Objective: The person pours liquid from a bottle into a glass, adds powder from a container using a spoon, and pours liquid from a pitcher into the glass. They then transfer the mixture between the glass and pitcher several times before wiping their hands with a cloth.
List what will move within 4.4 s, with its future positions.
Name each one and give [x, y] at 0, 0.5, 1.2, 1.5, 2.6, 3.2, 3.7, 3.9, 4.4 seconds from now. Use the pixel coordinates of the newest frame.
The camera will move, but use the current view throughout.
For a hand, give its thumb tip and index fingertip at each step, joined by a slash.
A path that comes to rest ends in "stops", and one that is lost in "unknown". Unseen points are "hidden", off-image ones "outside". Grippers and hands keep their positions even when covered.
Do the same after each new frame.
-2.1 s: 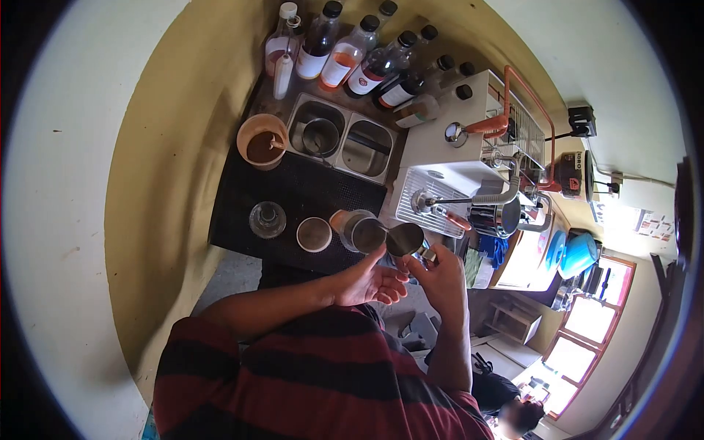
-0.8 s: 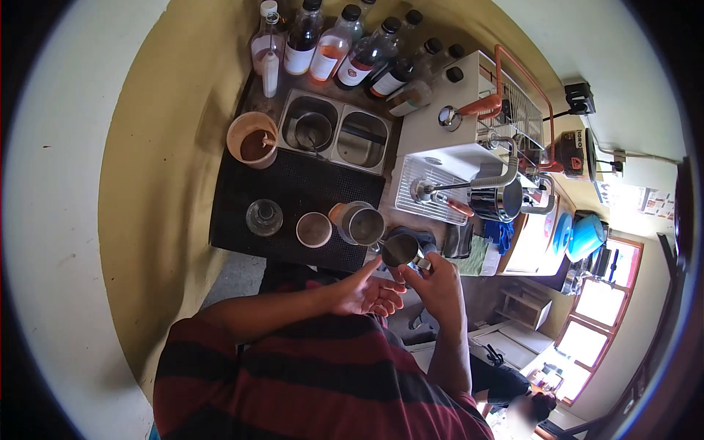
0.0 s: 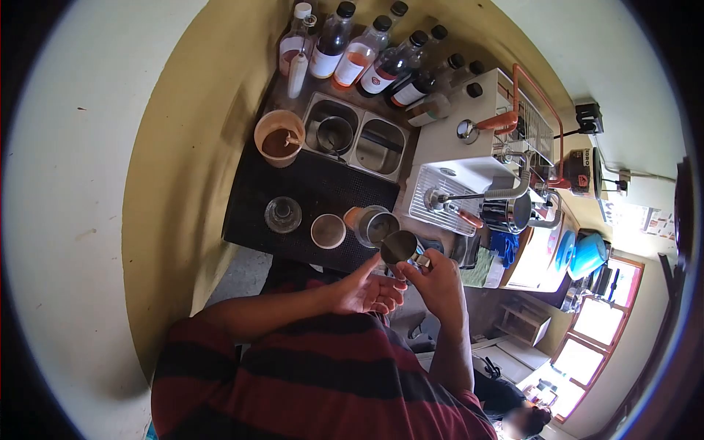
small steel pitcher: [400, 247] [407, 234] [422, 243] [419, 251] [403, 244] [416, 236] [419, 249] [415, 252] [403, 251]
left hand: [376, 252]/[405, 290] [382, 239]/[411, 279] [395, 246]/[419, 288] [393, 254]/[417, 296] [377, 248]/[408, 289] [390, 238]/[417, 281] [393, 252]/[419, 295] [389, 256]/[416, 298] [378, 254]/[409, 295]
right hand: [402, 265]/[420, 267] [407, 252]/[427, 257] [422, 259]/[434, 261] [418, 267]/[432, 269] [402, 262]/[420, 265] [413, 251]/[429, 253] [417, 265]/[431, 266] [413, 268]/[429, 272] [401, 266]/[418, 268]

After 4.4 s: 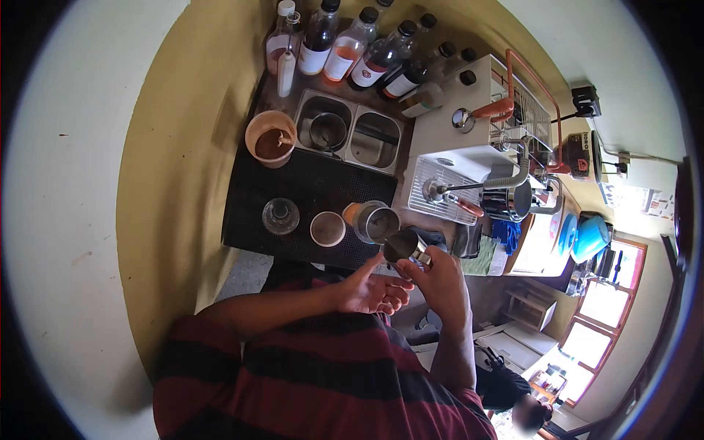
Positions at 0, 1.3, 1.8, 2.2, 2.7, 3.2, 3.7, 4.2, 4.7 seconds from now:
small steel pitcher: [404, 246] [407, 240] [428, 268] [410, 278] [313, 253] [301, 239] [302, 230] [326, 238] [325, 258]
left hand: [379, 251]/[413, 290] [352, 261]/[345, 260] [423, 288]/[412, 258] [406, 296]/[403, 267] [312, 263]/[318, 246] [312, 258]/[331, 252] [318, 256]/[347, 250] [304, 253]/[328, 245] [318, 265]/[310, 243]
right hand: [402, 262]/[420, 263] [414, 253]/[408, 262] [445, 275]/[447, 280] [426, 297]/[431, 288] [319, 270]/[334, 259] [299, 256]/[315, 242] [300, 251]/[309, 238] [323, 253]/[331, 257] [366, 281]/[383, 264]

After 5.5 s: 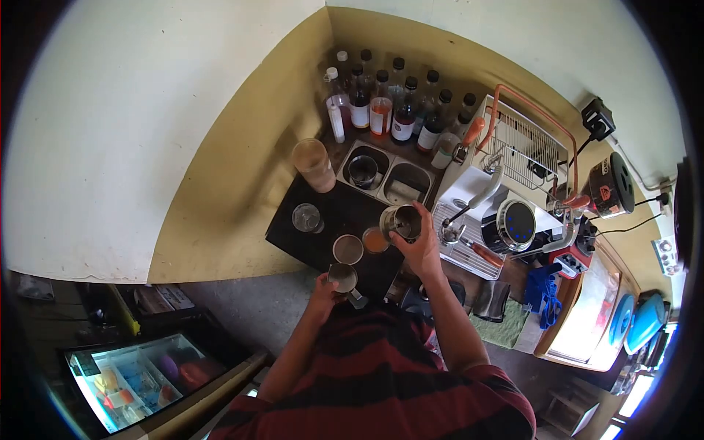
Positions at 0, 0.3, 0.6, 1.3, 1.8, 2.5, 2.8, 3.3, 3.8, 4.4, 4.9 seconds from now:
small steel pitcher: [342, 278] [343, 279] [342, 275] [348, 280] [358, 282] [330, 277] [339, 279] [349, 283] [312, 296] [285, 297] [275, 293]
tall clear drinking glass: [375, 240] [375, 240] [375, 240] [375, 240] [375, 240] [371, 234] [379, 254] [375, 264] [343, 277] [344, 288] [316, 285]
left hand: [335, 282]/[331, 273] [333, 277]/[336, 266] [331, 271]/[338, 262] [339, 269]/[352, 263] [338, 291]/[341, 292] [317, 291]/[322, 301] [321, 288]/[325, 297] [331, 285]/[332, 293] [293, 293]/[293, 304] [266, 298]/[267, 298] [275, 303]/[268, 296]
right hand: [393, 235]/[416, 203] [400, 224]/[422, 195] [394, 231]/[412, 203] [373, 289]/[391, 236] [355, 306]/[360, 264] [362, 250]/[378, 222] [379, 274]/[383, 238] [385, 281]/[365, 257] [339, 295]/[305, 282] [331, 312]/[343, 281] [302, 312]/[318, 283]

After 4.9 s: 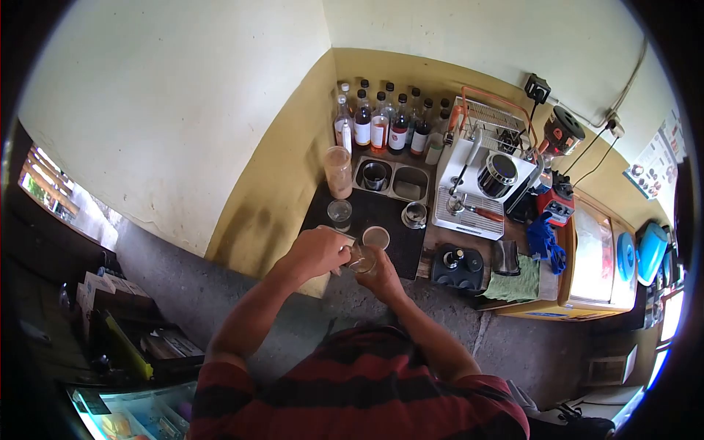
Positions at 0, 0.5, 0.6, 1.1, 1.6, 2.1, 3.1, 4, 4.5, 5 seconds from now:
small steel pitcher: [344, 242] [331, 234] [329, 234] [326, 270] [335, 276] [343, 275] [369, 237] [385, 269] [367, 237] [371, 221]
tall clear drinking glass: [362, 260] [359, 266] [358, 266] [360, 260] [350, 253] [364, 243] [387, 258] [415, 238] [405, 230] [404, 230]
left hand: [347, 250]/[336, 250] [343, 264]/[333, 259] [341, 264]/[333, 259] [310, 266]/[305, 277] [318, 274]/[319, 284] [325, 273]/[325, 283] [385, 254]/[374, 255] [370, 282]/[374, 291] [351, 248]/[353, 256] [357, 231]/[358, 240]
right hand: [359, 278]/[370, 246] [348, 282]/[360, 251] [346, 283]/[357, 251] [360, 278]/[363, 242] [364, 263]/[340, 243] [374, 256]/[343, 247] [383, 277]/[381, 245] [406, 251]/[416, 225] [395, 240]/[410, 221] [406, 246]/[412, 248]

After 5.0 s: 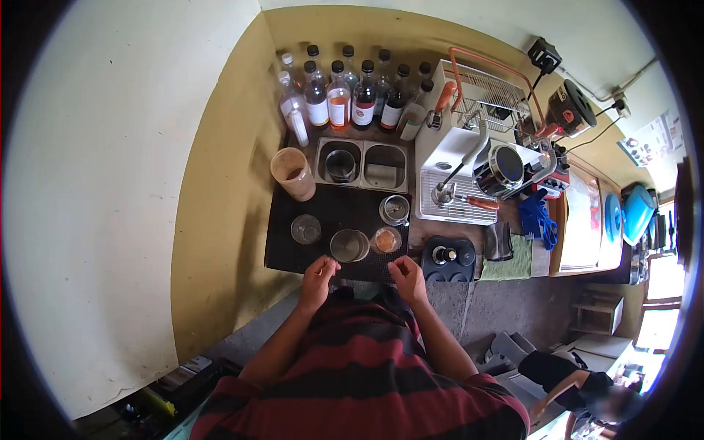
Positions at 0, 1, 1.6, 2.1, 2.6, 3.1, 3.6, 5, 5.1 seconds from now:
small steel pitcher: [347, 246] [350, 207] [352, 207] [352, 207] [352, 220] [353, 221] [353, 220] [372, 241] [372, 246]
round metal strainer: [395, 209] [395, 209] [392, 210] [385, 196] [355, 205] [355, 207] [355, 207] [374, 230] [374, 235]
tall clear drinking glass: [386, 240] [386, 240] [386, 240] [386, 240] [386, 240] [386, 240] [387, 241] [429, 234] [429, 233]
left hand: [332, 261]/[335, 271] [340, 220]/[344, 228] [342, 222]/[341, 226] [349, 226]/[347, 228] [352, 233]/[343, 223] [355, 235]/[339, 217] [356, 231]/[338, 215] [358, 244]/[360, 240] [358, 249]/[361, 242]
right hand: [392, 264]/[398, 263] [406, 230]/[407, 226] [402, 220]/[398, 225] [400, 209]/[394, 214] [373, 212]/[371, 216] [394, 221]/[389, 217] [395, 259]/[397, 230] [416, 250]/[424, 221] [420, 251]/[426, 219]

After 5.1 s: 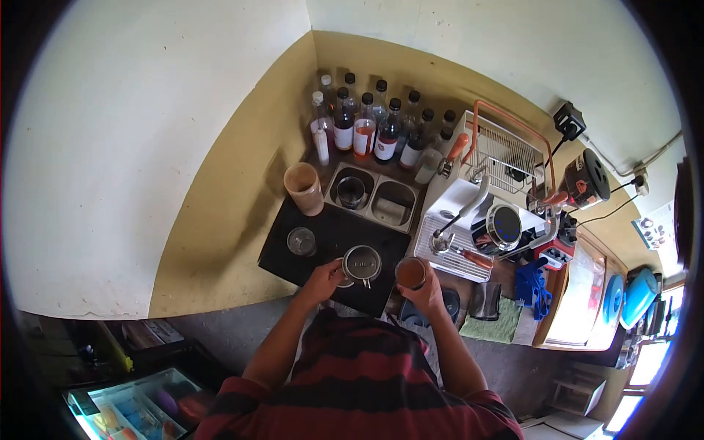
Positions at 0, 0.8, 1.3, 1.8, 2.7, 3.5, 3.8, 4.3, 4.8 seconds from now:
small steel pitcher: [356, 273] [357, 290] [358, 289] [360, 288] [361, 293] [360, 274] [362, 252] [360, 251] [356, 248]
round metal strainer: [362, 263] [365, 278] [365, 278] [368, 277] [369, 281] [365, 260] [367, 240] [365, 241] [361, 238]
tall clear drinking glass: [411, 274] [397, 264] [393, 262] [396, 259] [402, 260] [408, 261] [399, 260] [394, 254] [390, 256]
left hand: [343, 271]/[347, 266] [338, 285]/[337, 289] [339, 283]/[341, 285] [342, 282]/[347, 282] [342, 285]/[341, 292] [342, 266]/[343, 272] [347, 247]/[345, 253] [347, 246]/[345, 249] [337, 272]/[330, 252]
right hand: [400, 289]/[415, 260] [406, 277]/[402, 240] [406, 271]/[398, 238] [411, 268]/[401, 235] [413, 267]/[398, 245] [393, 269]/[410, 248] [385, 267]/[403, 250] [379, 265]/[399, 249] [383, 273]/[410, 260]

